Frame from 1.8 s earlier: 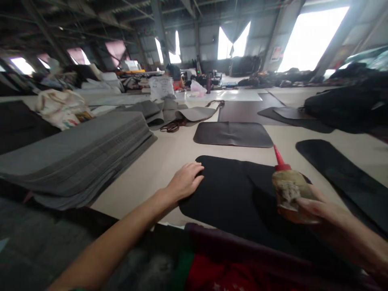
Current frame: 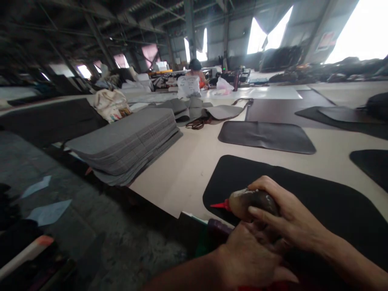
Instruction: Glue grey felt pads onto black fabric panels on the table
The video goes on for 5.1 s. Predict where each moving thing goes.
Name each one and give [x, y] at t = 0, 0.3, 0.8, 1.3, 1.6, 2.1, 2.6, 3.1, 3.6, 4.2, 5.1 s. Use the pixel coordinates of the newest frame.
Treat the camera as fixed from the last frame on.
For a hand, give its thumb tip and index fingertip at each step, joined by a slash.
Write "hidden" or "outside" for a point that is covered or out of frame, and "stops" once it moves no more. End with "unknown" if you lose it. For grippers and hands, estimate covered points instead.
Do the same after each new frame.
glue bottle with red nozzle: [249, 204] [247, 201] [246, 190] [243, 189] [244, 173] [243, 181] [239, 172] [242, 162] [248, 150] [338, 168] outside
left hand: [303, 278]/[301, 229] [303, 278]/[303, 230] [305, 282]/[298, 231] [306, 283]/[298, 231] [306, 288]/[297, 231] [306, 288]/[298, 233] outside/[297, 231] [303, 279]/[297, 231] [297, 272]/[297, 233] [302, 285]/[299, 233] [260, 203]/[250, 180]
right hand: [251, 206]/[250, 197] [251, 202]/[249, 194] [251, 190]/[247, 183] [247, 189]/[243, 181] [250, 173]/[245, 165] [244, 179]/[243, 172] [244, 171]/[239, 163] [245, 161]/[243, 156] [251, 148]/[252, 143] [345, 165]/[345, 159] outside

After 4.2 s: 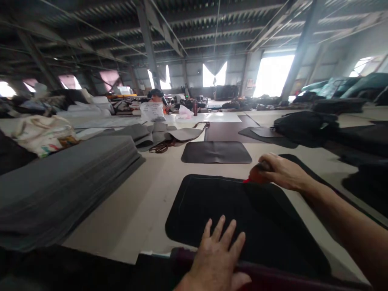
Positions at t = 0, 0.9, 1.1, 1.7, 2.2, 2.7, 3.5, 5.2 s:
glue bottle with red nozzle: [259, 173] [320, 195] [342, 215] outside [277, 240] [207, 219] [262, 196] [267, 157]
left hand: [254, 286]/[247, 235] [217, 217]/[209, 196] [218, 218]/[210, 196] [217, 216]/[210, 193] [203, 191]/[208, 192] [205, 191]/[208, 189] [182, 168]/[184, 166] [174, 187]/[174, 188]
right hand: [262, 170]/[262, 166] [320, 196]/[320, 187] [341, 216]/[340, 205] outside [282, 244]/[276, 228] [212, 220]/[208, 210] [270, 192]/[266, 187] [267, 155]/[270, 155]

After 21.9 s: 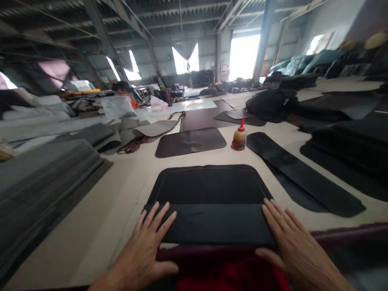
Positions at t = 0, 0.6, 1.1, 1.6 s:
long black fabric strip: [215, 223] [206, 217] [204, 208] [205, 205]
left hand: [175, 269]/[175, 216] [176, 266]/[170, 216] [181, 250]/[174, 207] [176, 246]/[169, 206]
right hand: [256, 248]/[261, 209] [256, 235]/[248, 202] [223, 237]/[215, 203] [233, 239]/[227, 205]

